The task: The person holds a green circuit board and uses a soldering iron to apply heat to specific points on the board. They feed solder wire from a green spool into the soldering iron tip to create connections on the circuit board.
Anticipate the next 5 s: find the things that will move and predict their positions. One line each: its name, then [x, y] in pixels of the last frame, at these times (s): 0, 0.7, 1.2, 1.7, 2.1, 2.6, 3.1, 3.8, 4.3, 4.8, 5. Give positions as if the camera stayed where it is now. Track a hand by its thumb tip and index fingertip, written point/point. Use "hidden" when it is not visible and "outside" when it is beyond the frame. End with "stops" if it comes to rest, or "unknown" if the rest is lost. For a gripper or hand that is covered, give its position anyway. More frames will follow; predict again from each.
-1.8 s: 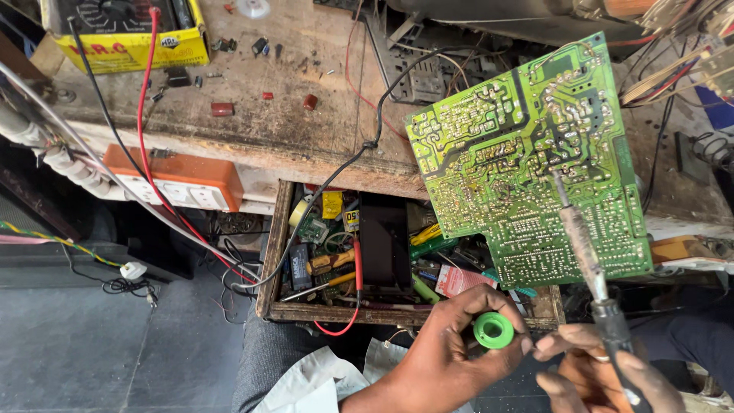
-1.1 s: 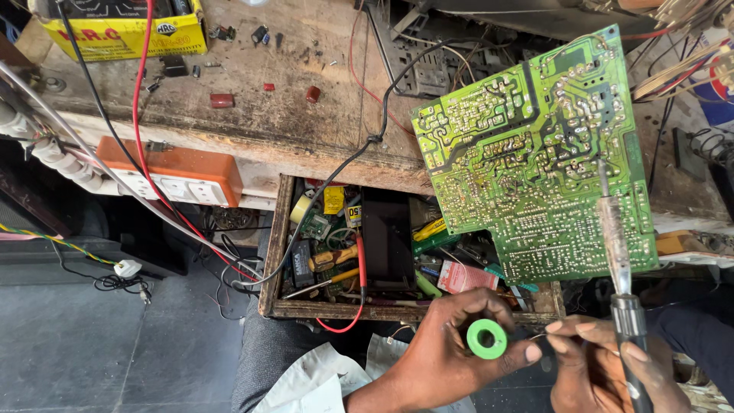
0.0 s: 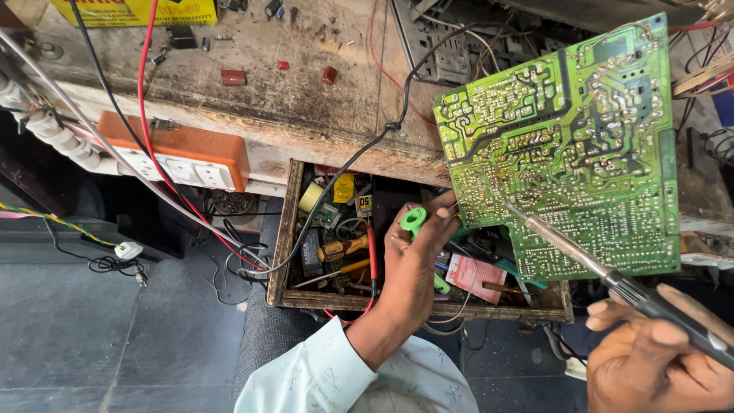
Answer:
soldering iron with black handle: [614, 281] [590, 236] [585, 220] [580, 200] [577, 202] [568, 199] [558, 204] [568, 188] [577, 189] stops
green solder wire spool: [414, 220] [421, 215] [422, 213] [420, 213] [422, 214] [422, 212] [424, 212] [423, 210] [423, 211] [430, 209] [431, 210]
left hand: [442, 215]/[442, 219] [447, 209]/[440, 219] [448, 209]/[441, 216] [447, 209]/[439, 216] [447, 210]/[439, 216] [448, 209]/[439, 215] [449, 207]/[441, 214] [448, 206]/[440, 212] [448, 207]/[440, 213] [455, 206]/[448, 211] [456, 207]/[451, 209]
right hand: [660, 327]/[649, 308] [644, 263]/[645, 254] [642, 254]/[643, 243] [631, 231]/[641, 212] [622, 220]/[634, 200] [611, 226]/[610, 200] [593, 232]/[614, 210] [601, 215]/[620, 198] [624, 216]/[638, 203] [626, 219]/[640, 203] [611, 218]/[631, 202]

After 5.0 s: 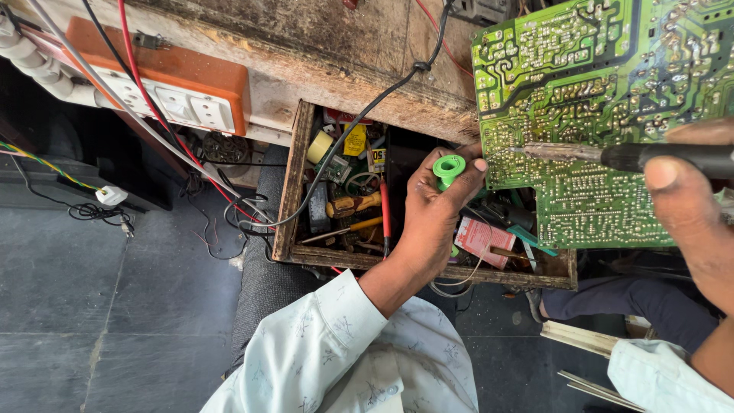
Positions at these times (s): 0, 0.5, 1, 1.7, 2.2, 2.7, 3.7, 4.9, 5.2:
soldering iron with black handle: [610, 156] [608, 155] [607, 154] [601, 157] [580, 160] [581, 154] [608, 154] [613, 165] [609, 168]
left hand: [477, 166]/[470, 169] [478, 165]/[474, 165] [478, 165]/[478, 159] [482, 164]/[480, 161] [485, 162]/[484, 156] [480, 164]/[481, 155] [484, 164]/[484, 157] [491, 164]/[490, 153] [488, 162]/[487, 151]
right hand: [648, 182]/[670, 166] [656, 183]/[672, 171] [647, 183]/[667, 165] [635, 192]/[662, 174] [587, 187]/[616, 165] [592, 179]/[616, 177] [645, 186]/[667, 172] [650, 194]/[670, 186] [653, 200]/[670, 194]

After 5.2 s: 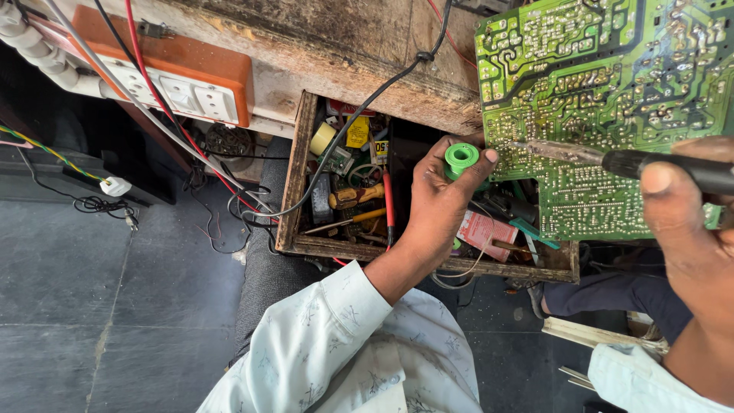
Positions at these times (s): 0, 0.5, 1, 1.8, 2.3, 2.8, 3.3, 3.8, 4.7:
soldering iron with black handle: [611, 162] [616, 161] [618, 167] [605, 169] [602, 174] [622, 176] [616, 170] [616, 168] [611, 161]
left hand: [491, 156]/[490, 145] [493, 155]/[491, 145] [490, 157]/[489, 148] [490, 158]/[489, 144] [488, 157]/[488, 147] [480, 156]/[471, 161] [488, 154]/[487, 146] stops
right hand: [655, 194]/[673, 188] [662, 201]/[679, 188] [671, 203]/[682, 193] [650, 204]/[667, 197] [649, 216]/[666, 208] [676, 212]/[682, 206] [667, 201]/[677, 195] [667, 199]/[676, 190] [653, 193]/[673, 176]

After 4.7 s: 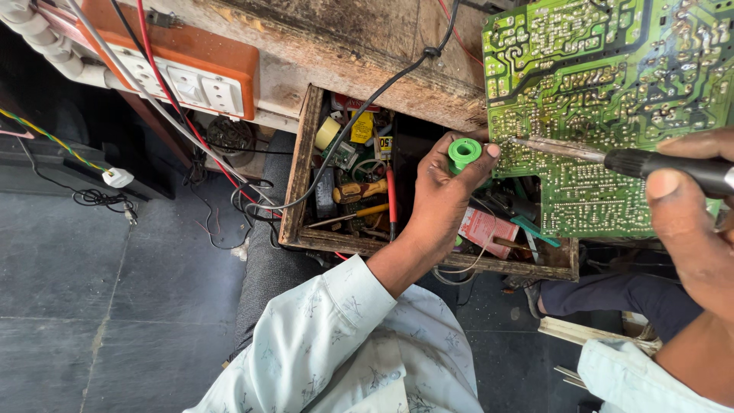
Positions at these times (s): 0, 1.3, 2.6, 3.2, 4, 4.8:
soldering iron with black handle: [612, 161] [607, 165] [584, 188] [590, 190] [638, 202] [642, 209]
green solder wire spool: [464, 153] [456, 151] [458, 148] [453, 148] [451, 149] [456, 134]
left hand: [495, 152]/[495, 141] [484, 148]/[474, 153] [484, 145]/[478, 147] [480, 145]/[469, 150] [479, 143]/[468, 149] [485, 130]/[477, 122]
right hand: [654, 192]/[674, 176] [657, 194]/[669, 180] [609, 223]/[644, 210] [628, 223]/[658, 207] [686, 246]/[680, 238] [684, 248]/[683, 241]

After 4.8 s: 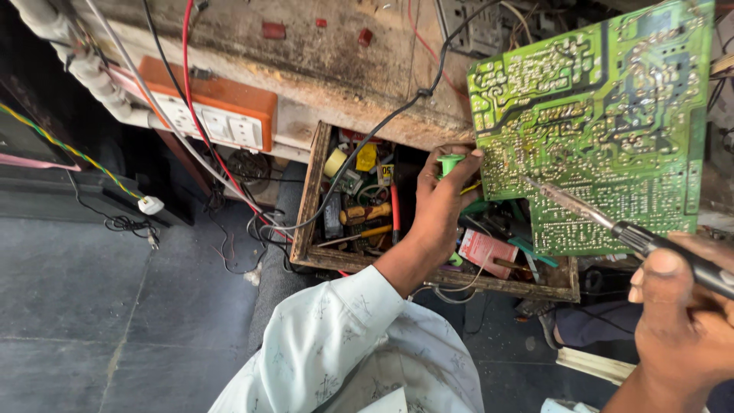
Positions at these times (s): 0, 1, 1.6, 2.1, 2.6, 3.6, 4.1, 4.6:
soldering iron with black handle: [622, 232] [630, 247] [697, 214] [630, 203] [628, 190] [656, 179] [650, 173] [622, 152]
green solder wire spool: [451, 164] [460, 169] [491, 201] [528, 235] [531, 224] [481, 161] stops
left hand: [477, 160]/[470, 153] [475, 148]/[482, 146] [519, 208]/[510, 199] [566, 245]/[557, 253] [564, 245]/[552, 236] [505, 161]/[490, 160] stops
right hand: [660, 267]/[662, 261] [650, 277]/[620, 262] [679, 279]/[688, 244] [586, 254]/[638, 237] [596, 229]/[649, 219] [722, 213]/[712, 198] [706, 206]/[710, 193] [657, 172]/[677, 164]

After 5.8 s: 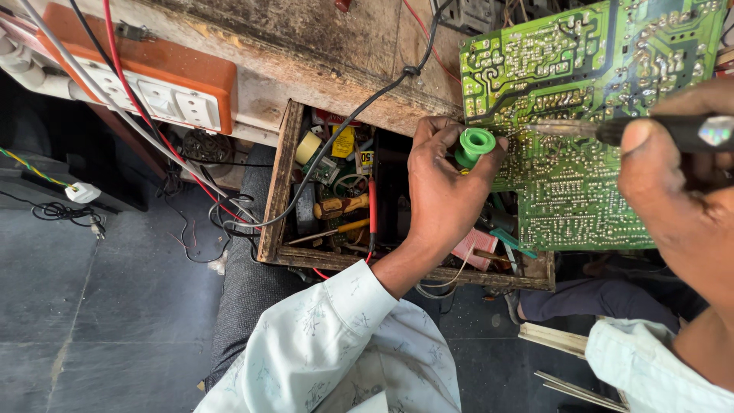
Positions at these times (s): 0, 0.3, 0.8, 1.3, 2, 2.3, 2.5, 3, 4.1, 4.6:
soldering iron with black handle: [607, 131] [612, 128] [624, 150] [633, 149] [644, 153] [633, 163] [632, 159] [632, 155] [641, 141] [645, 137]
green solder wire spool: [475, 145] [468, 148] [455, 143] [437, 145] [437, 147] [469, 148] [469, 147] [471, 143] stops
left hand: [500, 144]/[482, 137] [498, 146]/[485, 142] [481, 141]/[474, 138] [439, 138]/[468, 127] [463, 144]/[459, 148] [493, 147]/[476, 143] [493, 145]/[477, 136] [494, 144]/[478, 135] stops
right hand: [633, 147]/[648, 153] [624, 151]/[649, 142] [659, 182]/[660, 153] [665, 190]/[678, 175] [672, 197]/[668, 188] [657, 203]/[649, 201] [656, 199]/[648, 200] [673, 182]/[657, 172] [645, 189]/[632, 191] [642, 177]/[622, 180]

